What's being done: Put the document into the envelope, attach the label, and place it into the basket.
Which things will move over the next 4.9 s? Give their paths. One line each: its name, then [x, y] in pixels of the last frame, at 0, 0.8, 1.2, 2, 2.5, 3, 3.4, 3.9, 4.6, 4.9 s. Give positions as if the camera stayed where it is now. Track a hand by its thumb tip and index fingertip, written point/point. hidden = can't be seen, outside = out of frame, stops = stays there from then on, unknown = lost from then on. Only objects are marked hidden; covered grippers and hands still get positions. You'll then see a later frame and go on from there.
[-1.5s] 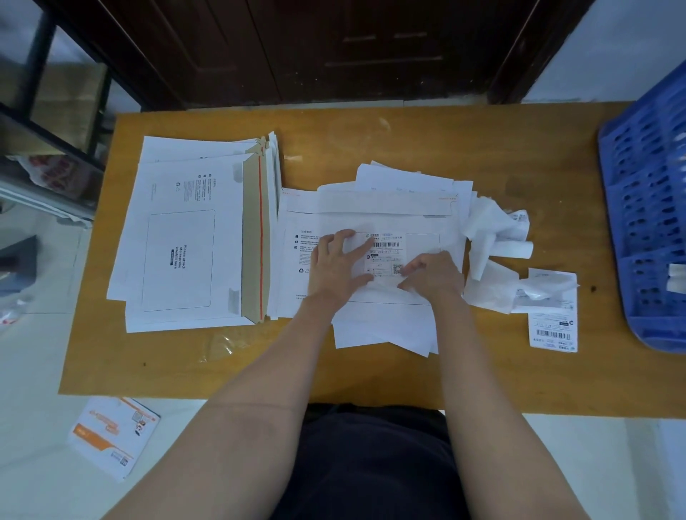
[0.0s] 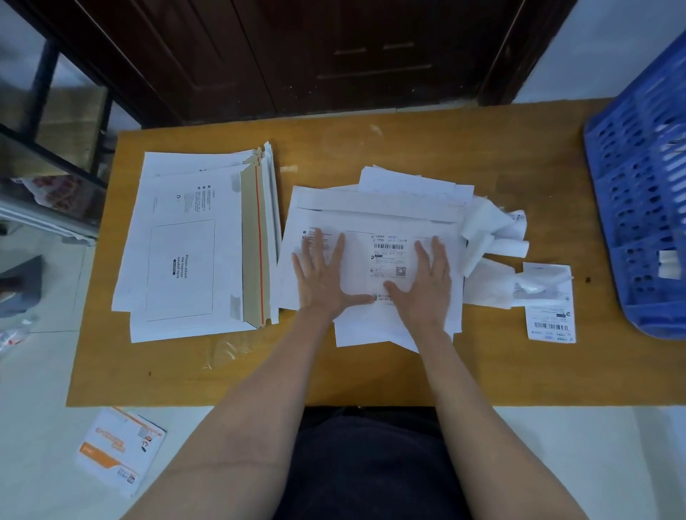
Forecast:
white and orange STO envelope: [371, 255] [354, 268] [343, 262] [348, 259] [354, 312] [513, 292] outside outside outside outside
barcode shipping label: [389, 265] [370, 279] [341, 263] hidden hidden hidden hidden hidden hidden hidden
left hand: [373, 295]/[338, 233] [266, 269]/[249, 263] [468, 248]/[404, 209] [298, 231]/[318, 230] [275, 292]/[272, 279] [402, 223]/[395, 211] outside outside outside outside
right hand: [388, 278]/[422, 242] [439, 282]/[447, 278] [430, 263]/[404, 256] [413, 311]/[396, 312] [454, 317]/[482, 317] outside unknown

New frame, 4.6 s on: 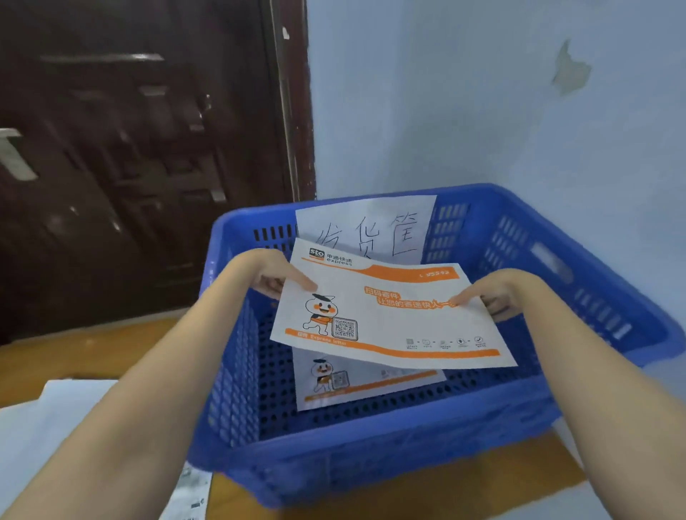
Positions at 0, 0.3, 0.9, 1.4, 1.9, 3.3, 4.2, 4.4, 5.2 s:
white and orange STO envelope: [386, 309] [383, 317] [373, 333] [367, 345] [366, 348] [363, 342] [363, 342] [363, 342] hidden
left hand: [314, 290]/[306, 288] [313, 321]/[298, 319] [318, 341]/[303, 341] [316, 355]/[304, 355] [316, 359]/[301, 359] [333, 288]/[311, 301] outside outside outside
right hand: [451, 308]/[468, 304] [439, 305]/[446, 296] [421, 318]/[433, 314] [408, 332]/[423, 328] [408, 333]/[427, 330] [394, 283]/[404, 297] [26, 290]/[67, 301] outside/[6, 332] outside

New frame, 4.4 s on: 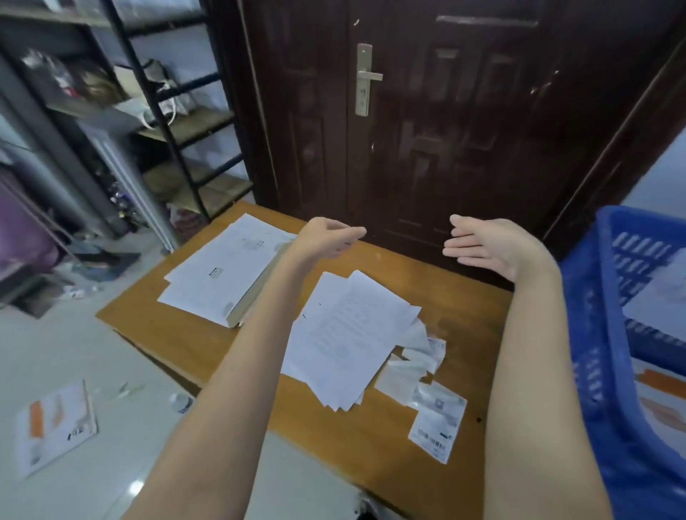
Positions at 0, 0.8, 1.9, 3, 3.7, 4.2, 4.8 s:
white envelope with brown flap: [227, 271] [227, 271] [235, 277] [292, 306] [295, 302] [292, 290] [302, 282]
left hand: [368, 226]/[356, 232] [230, 254]/[226, 262] [211, 262]/[195, 261] [261, 284]/[252, 281] [322, 308]/[318, 272] [314, 283]/[320, 266] [302, 267]/[323, 265]
right hand: [449, 218]/[447, 235] [283, 250]/[289, 259] [269, 272]/[274, 278] [323, 307]/[335, 314] [324, 300]/[326, 306] [327, 294]/[339, 301] [317, 280]/[303, 275]

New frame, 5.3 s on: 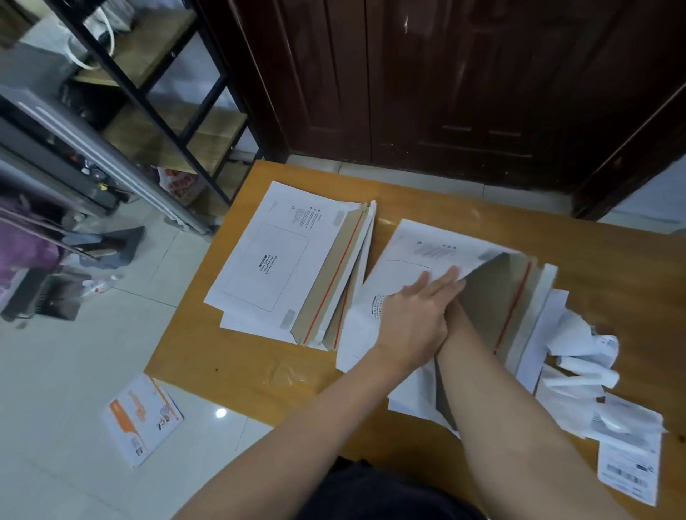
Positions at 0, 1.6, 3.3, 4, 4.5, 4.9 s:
white envelope with brown flap: [434, 311] [414, 317] [396, 304] [401, 299] [406, 308] [415, 311]
left hand: [436, 296]/[457, 283] [404, 282]/[429, 236] [398, 288]/[419, 250] [394, 266]/[408, 226] [419, 289]/[441, 245] [424, 279]/[457, 230]
right hand: [402, 261]/[431, 263] [380, 349]/[383, 343] [397, 328]/[392, 333] [414, 345]/[412, 336] [431, 376]/[423, 375] [408, 334]/[397, 343]

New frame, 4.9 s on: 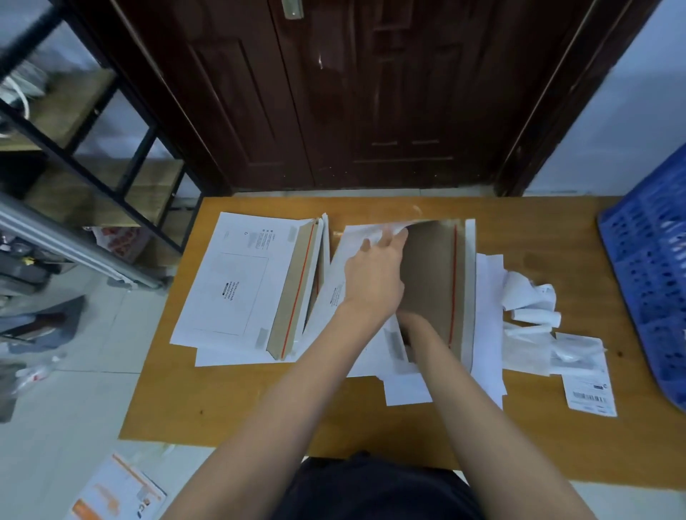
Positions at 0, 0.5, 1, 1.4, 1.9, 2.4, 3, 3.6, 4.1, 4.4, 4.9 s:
white envelope with brown flap: [384, 297] [364, 283] [353, 305] [352, 307] [350, 310] [344, 309] [346, 312] [345, 316] [356, 313] [356, 310] [355, 305]
printed paper document: [488, 322] [488, 322] [488, 322] [488, 322] [472, 326] [467, 328] [523, 272] [468, 306] [438, 295] [431, 286] [422, 288]
left hand: [385, 265]/[402, 216] [366, 260]/[373, 222] [380, 284]/[382, 254] [380, 286]/[382, 254] [380, 286]/[380, 253] [374, 289]/[371, 252] [376, 291]/[377, 254] [387, 296]/[386, 257] [387, 287]/[384, 252] [382, 281]/[379, 246] [381, 278]/[377, 242]
right hand: [383, 321]/[375, 333] [394, 269]/[382, 260] [482, 345]/[492, 342] [470, 360]/[506, 353] [485, 362]/[494, 347] [487, 335]/[506, 322] [566, 284]/[569, 280] [505, 284]/[508, 270] [482, 274]/[482, 271] [437, 306]/[445, 294] [428, 319]/[434, 300]

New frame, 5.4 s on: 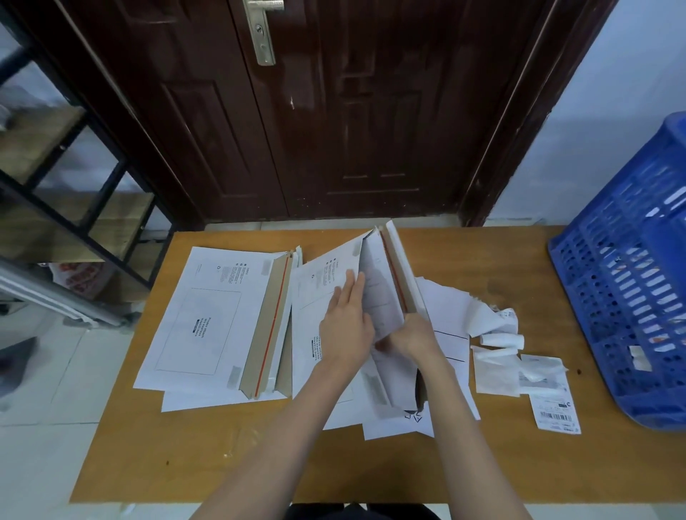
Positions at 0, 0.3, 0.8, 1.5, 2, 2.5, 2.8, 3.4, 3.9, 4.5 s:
white envelope with brown flap: [348, 327] [341, 328] [341, 339] [333, 336] [334, 326] [335, 309] [345, 327] [365, 373] [369, 367] [374, 386]
printed paper document: [382, 316] [374, 318] [361, 319] [352, 320] [361, 329] [372, 309] hidden hidden hidden hidden
left hand: [361, 307]/[359, 268] [349, 305]/[344, 268] [341, 304]/[333, 266] [341, 307]/[334, 266] [336, 301]/[328, 263] [341, 276]/[324, 249] [331, 267]/[307, 244] [303, 341]/[298, 337] [303, 352]/[307, 335] [313, 330]/[310, 342]
right hand: [370, 347]/[385, 338] [369, 348]/[376, 343] [359, 351]/[359, 354] [350, 354]/[349, 359] [387, 292]/[390, 288] [376, 347]/[381, 324] [406, 326]/[399, 319] [431, 332]/[450, 312] [337, 315]/[328, 287] [348, 362]/[333, 341]

